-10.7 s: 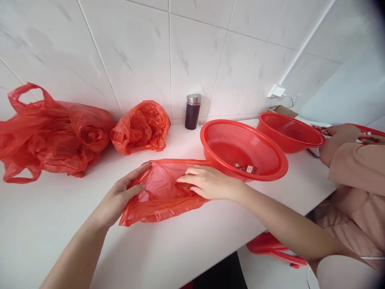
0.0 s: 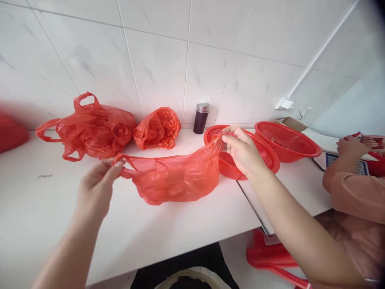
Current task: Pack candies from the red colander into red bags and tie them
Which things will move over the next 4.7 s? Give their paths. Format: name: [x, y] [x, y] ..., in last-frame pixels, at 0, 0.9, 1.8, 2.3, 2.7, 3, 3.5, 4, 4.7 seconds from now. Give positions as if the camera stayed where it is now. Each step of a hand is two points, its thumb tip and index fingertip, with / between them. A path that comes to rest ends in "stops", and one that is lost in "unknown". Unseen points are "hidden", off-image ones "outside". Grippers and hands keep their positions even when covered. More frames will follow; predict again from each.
red plastic bag: [176, 177] [158, 143] [150, 161] [140, 161] [138, 161] [134, 161] [148, 154] [162, 156] [175, 153]
left hand: [123, 161]/[122, 163] [100, 87]/[105, 80] [139, 124]/[140, 132] [125, 122]/[122, 133] unknown
right hand: [224, 137]/[226, 133] [205, 90]/[206, 79] [178, 173]/[178, 166] [172, 174]/[173, 176] [187, 170]/[187, 172] [148, 144]/[150, 125] [156, 127]/[149, 125] [170, 122]/[169, 124] [169, 119]/[163, 123]

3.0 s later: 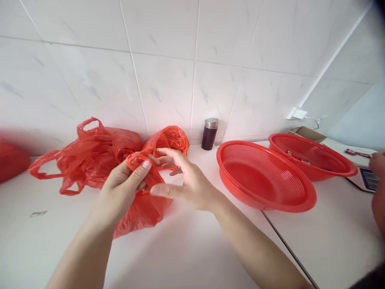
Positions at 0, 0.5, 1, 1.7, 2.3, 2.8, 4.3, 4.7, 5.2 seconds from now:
red plastic bag: [141, 205] [161, 202] [179, 200] [192, 188] [177, 180] [174, 193] [174, 190] [175, 189] [180, 188]
left hand: [149, 159]/[150, 166] [162, 195]/[167, 164] [179, 146]/[181, 170] [171, 153]/[178, 151] [138, 198]/[147, 197] [162, 172]/[165, 179] [163, 173]/[161, 174] [173, 170]/[172, 175] [175, 166]/[173, 177]
right hand: [159, 182]/[160, 154] [171, 163]/[162, 160] [187, 151]/[185, 154] [184, 145]/[175, 148] [190, 144]/[192, 153] [178, 166]/[182, 167] [181, 177]/[185, 173] [181, 174]/[186, 173] [191, 165]/[197, 172]

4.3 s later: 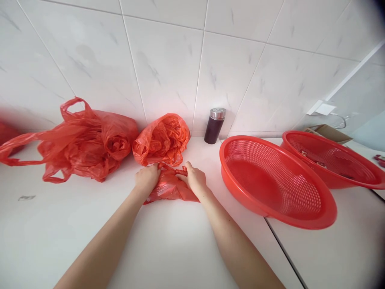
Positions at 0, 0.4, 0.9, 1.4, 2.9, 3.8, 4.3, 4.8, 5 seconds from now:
red plastic colander: [276, 181] [276, 181] [276, 181] [276, 181] [276, 181] [276, 181] [343, 178] [364, 179] [364, 179]
red plastic colander: [332, 161] [332, 161] [332, 161] [332, 161] [332, 161] [358, 138] [372, 125] [248, 198] [254, 181]
left hand: [159, 167]/[158, 168] [169, 166]/[169, 171] [171, 163]/[168, 174] [153, 179]/[147, 198] unknown
right hand: [178, 174]/[184, 170] [178, 171]/[184, 170] [190, 162]/[196, 171] [196, 160]/[200, 169] [188, 181]/[189, 181] unknown

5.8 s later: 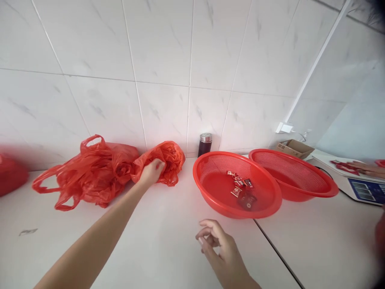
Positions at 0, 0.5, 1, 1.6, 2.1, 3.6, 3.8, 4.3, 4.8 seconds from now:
red plastic bag: hidden hidden [186, 256] [191, 271] outside [203, 247] [185, 240] [197, 257] hidden
left hand: [163, 165]/[162, 162] [146, 153]/[151, 150] [154, 165]/[152, 157] [173, 183]/[172, 180] [194, 273]/[200, 250] [180, 233]/[180, 255] [148, 204]/[147, 219] [171, 247]/[178, 213] [189, 253]/[193, 250]
right hand: [201, 241]/[198, 231] [197, 234]/[195, 223] [189, 223]/[186, 220] [205, 221]/[201, 223] [209, 267]/[202, 248] [222, 258]/[214, 254] [237, 281]/[220, 252] [230, 251]/[207, 234] unknown

